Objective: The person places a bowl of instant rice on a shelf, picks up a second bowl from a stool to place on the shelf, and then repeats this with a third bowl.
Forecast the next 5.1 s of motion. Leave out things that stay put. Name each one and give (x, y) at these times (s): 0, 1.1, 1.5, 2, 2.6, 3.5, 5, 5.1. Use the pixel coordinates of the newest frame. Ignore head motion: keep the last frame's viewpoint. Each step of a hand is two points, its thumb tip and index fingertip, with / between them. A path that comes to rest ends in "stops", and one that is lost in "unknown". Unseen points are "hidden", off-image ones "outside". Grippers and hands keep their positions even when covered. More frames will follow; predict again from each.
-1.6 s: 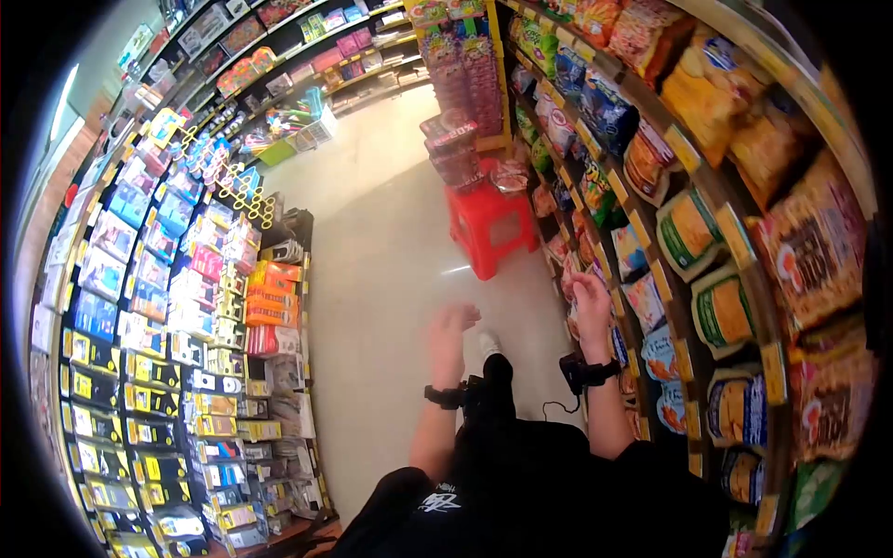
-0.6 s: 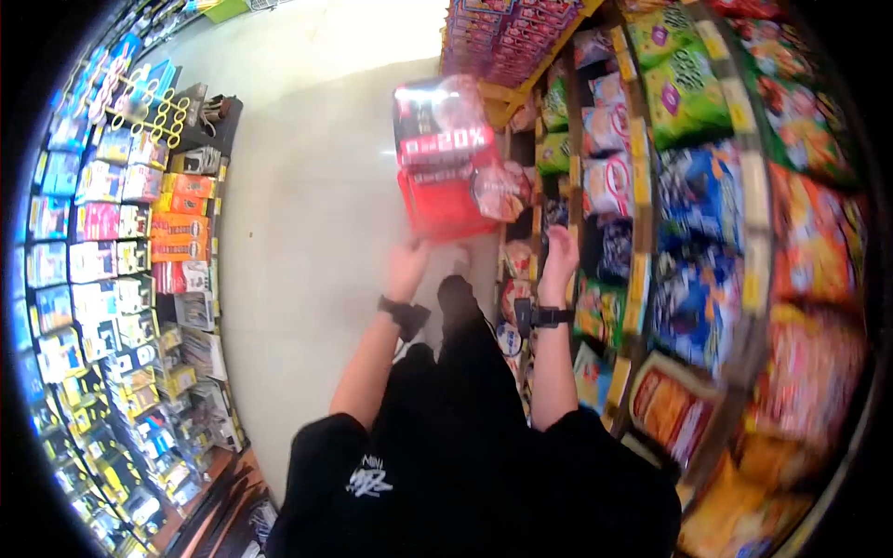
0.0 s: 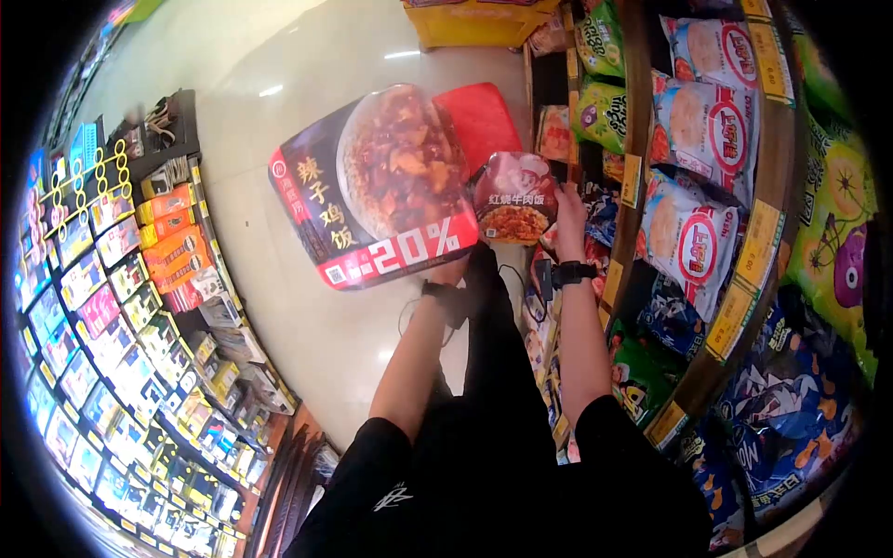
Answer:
red braised beef rice bowl: (515, 199) (477, 488) (440, 522) (433, 546) outside outside outside outside
left hand: (476, 230)/(472, 215) (463, 470)/(479, 453) (440, 518)/(444, 513) (439, 551)/(450, 543) outside outside outside outside
right hand: (560, 191)/(562, 184) (491, 511)/(499, 499) (443, 531)/(446, 523) (428, 550)/(433, 541) outside/(472, 557) outside outside outside

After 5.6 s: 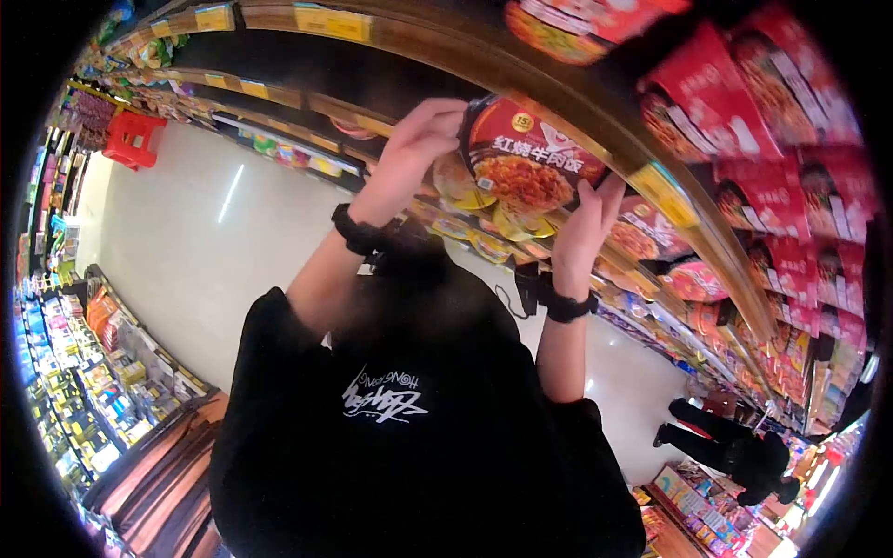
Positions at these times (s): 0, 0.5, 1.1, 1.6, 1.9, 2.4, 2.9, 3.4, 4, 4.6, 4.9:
red braised beef rice bowl: (532, 156) (554, 167) (545, 132) hidden hidden hidden hidden hidden hidden hidden hidden
red braised beef rice bowl: (646, 230) (646, 230) (646, 230) (646, 230) (646, 230) (646, 230) (646, 230) (648, 237) (639, 229) (560, 161) (554, 163)
left hand: (454, 145)/(469, 106) (501, 134)/(504, 107) (509, 97)/(509, 79) (518, 86)/(523, 73) (517, 86)/(519, 74) (494, 75)/(498, 69) (555, 180)/(565, 150) (620, 220)/(611, 190) (609, 204)/(611, 178) (500, 126)/(511, 109) (504, 141)/(506, 111)
right hand: (584, 183)/(619, 150) (586, 191)/(620, 164) (592, 121)/(611, 110) (591, 118)/(609, 110) (594, 120)/(612, 111) (579, 142)/(596, 136) (674, 277)/(681, 261) (691, 278)/(691, 261) (685, 258)/(690, 238) (608, 207)/(628, 180) (596, 210)/(618, 186)

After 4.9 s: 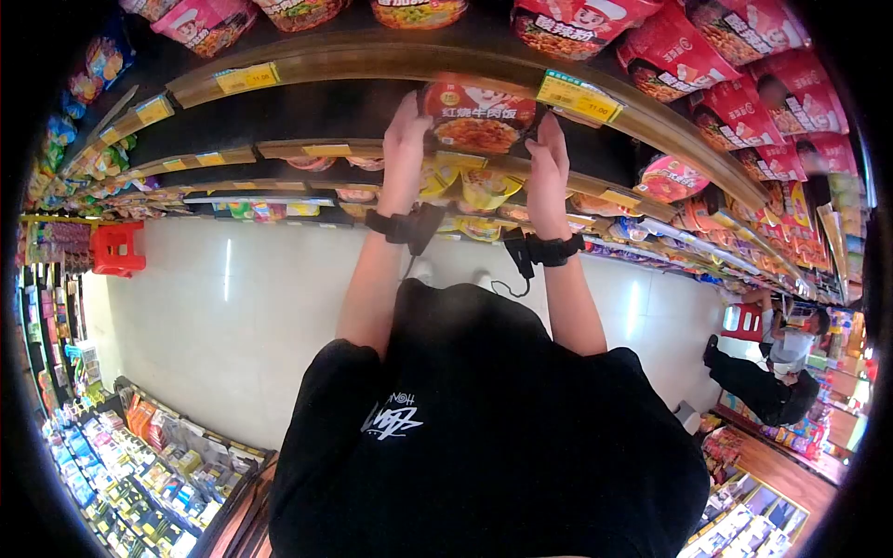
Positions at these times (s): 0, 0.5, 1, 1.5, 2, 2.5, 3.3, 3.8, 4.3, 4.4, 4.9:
left hand: (422, 114)/(419, 91) (409, 126)/(402, 101) (256, 293)/(266, 277) (175, 421)/(172, 408) (159, 432)/(157, 424) (96, 366)/(98, 362) (71, 353)/(73, 351) (54, 324)/(57, 324) (50, 300)/(53, 298) (51, 293)/(54, 290) (59, 276)/(62, 273)
right hand: (532, 141)/(548, 114) (527, 154)/(547, 128) (413, 201)/(412, 177) (177, 283)/(171, 274) (133, 316)/(131, 309) (87, 275)/(88, 270) (60, 276)/(60, 274) (54, 252)/(54, 250) (52, 250)/(53, 248) (53, 250)/(54, 248) (56, 259)/(59, 256)

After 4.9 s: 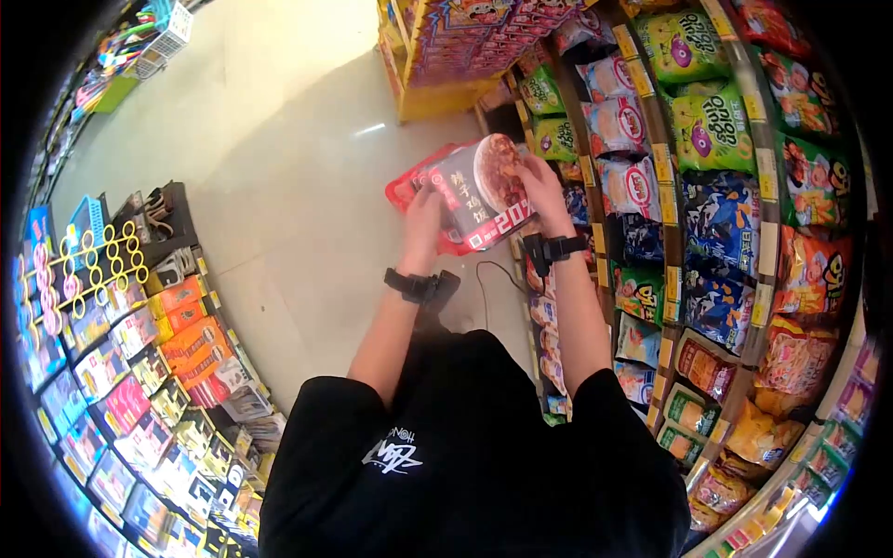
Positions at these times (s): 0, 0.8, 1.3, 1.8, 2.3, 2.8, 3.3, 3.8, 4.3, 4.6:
black spicy chicken rice box: (480, 193) (628, 321) (589, 475) (577, 501) (595, 496) (599, 516) (592, 538) (596, 539) stops
left hand: (439, 194)/(444, 183) (617, 337)/(640, 318) (607, 503)/(605, 509) (592, 523)/(594, 523) (607, 510)/(611, 508) (604, 540)/(607, 539) outside (605, 555)/(607, 552) stops
right hand: (515, 165)/(516, 162) (666, 410)/(676, 385) (564, 540)/(580, 530) (561, 553)/(573, 546) (591, 542)/(601, 534) (591, 552)/(600, 547) outside stops

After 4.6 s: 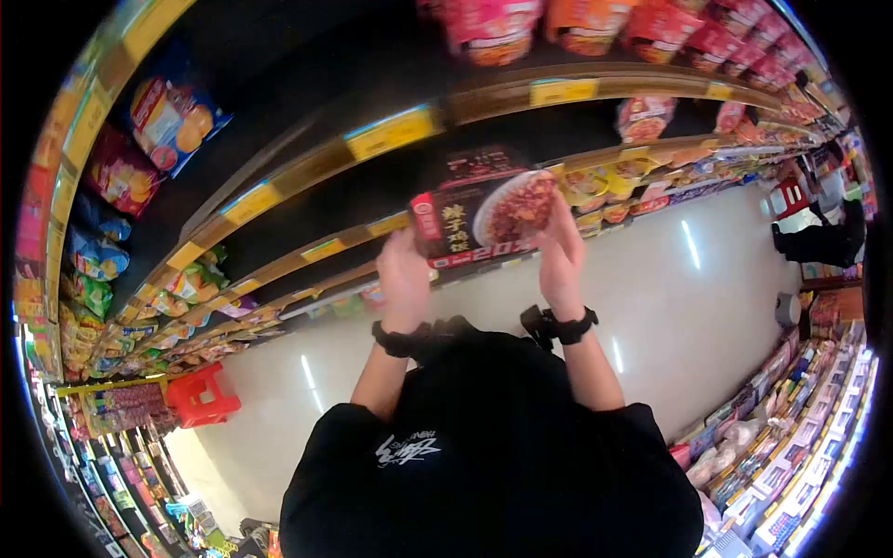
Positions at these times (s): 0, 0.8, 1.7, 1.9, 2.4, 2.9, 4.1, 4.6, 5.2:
black spicy chicken rice box: (483, 209) (564, 125) hidden hidden hidden hidden (545, 114) (545, 114) hidden
left hand: (396, 234)/(412, 222) (486, 121)/(493, 113) (493, 106)/(489, 102) (494, 106)/(489, 97) (487, 104)/(485, 103) (499, 100)/(496, 96) (368, 509)/(360, 492) outside/(358, 548) (257, 539)/(255, 532)
right hand: (538, 239)/(552, 189) (588, 111)/(584, 97) (550, 93)/(550, 81) (550, 92)/(551, 81) (558, 97)/(558, 86) (554, 95)/(555, 85) (452, 300)/(438, 297) (302, 405)/(297, 405) (191, 402)/(191, 403)

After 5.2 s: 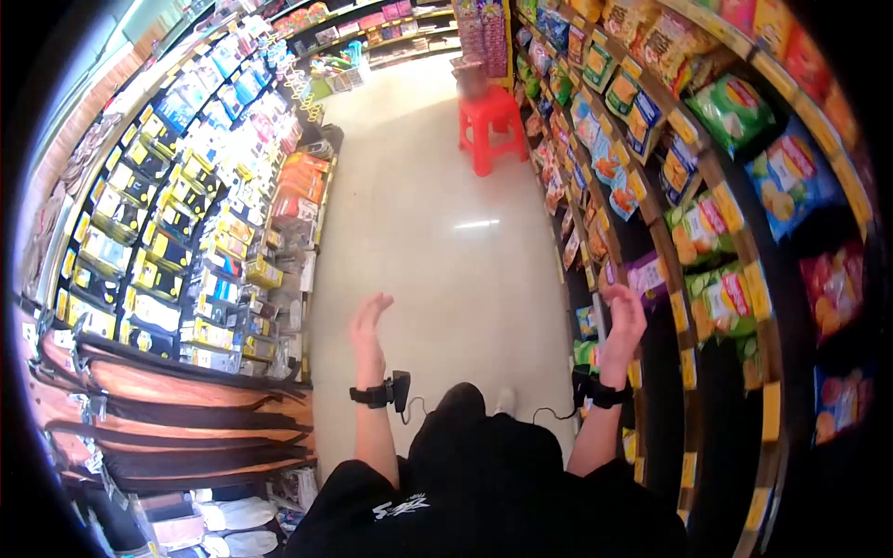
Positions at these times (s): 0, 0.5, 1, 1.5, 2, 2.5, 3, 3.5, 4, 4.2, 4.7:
black spicy chicken rice box: (469, 70) (469, 70) (469, 70) (469, 70) (469, 70) (469, 70) (469, 71) (472, 49) (483, 50) (491, 59) (532, 113)
left hand: (372, 306)/(381, 297) (348, 202)/(354, 201) (333, 151)/(337, 153) (364, 86)/(366, 87) (397, 54)/(399, 54) (435, 47)/(435, 52) (450, 59)/(456, 65) (453, 33)/(455, 36) (457, 34)/(471, 33) (464, 42)/(482, 40) (509, 79)/(535, 85)
right hand: (620, 297)/(613, 289) (539, 142)/(535, 138) (508, 85)/(505, 84) (490, 41)/(488, 41) (494, 35)/(493, 36) (475, 50)/(478, 52) (474, 57)/(476, 62) (480, 40)/(485, 45) (479, 43)/(495, 47) (480, 54)/(499, 58) (496, 101)/(521, 113)

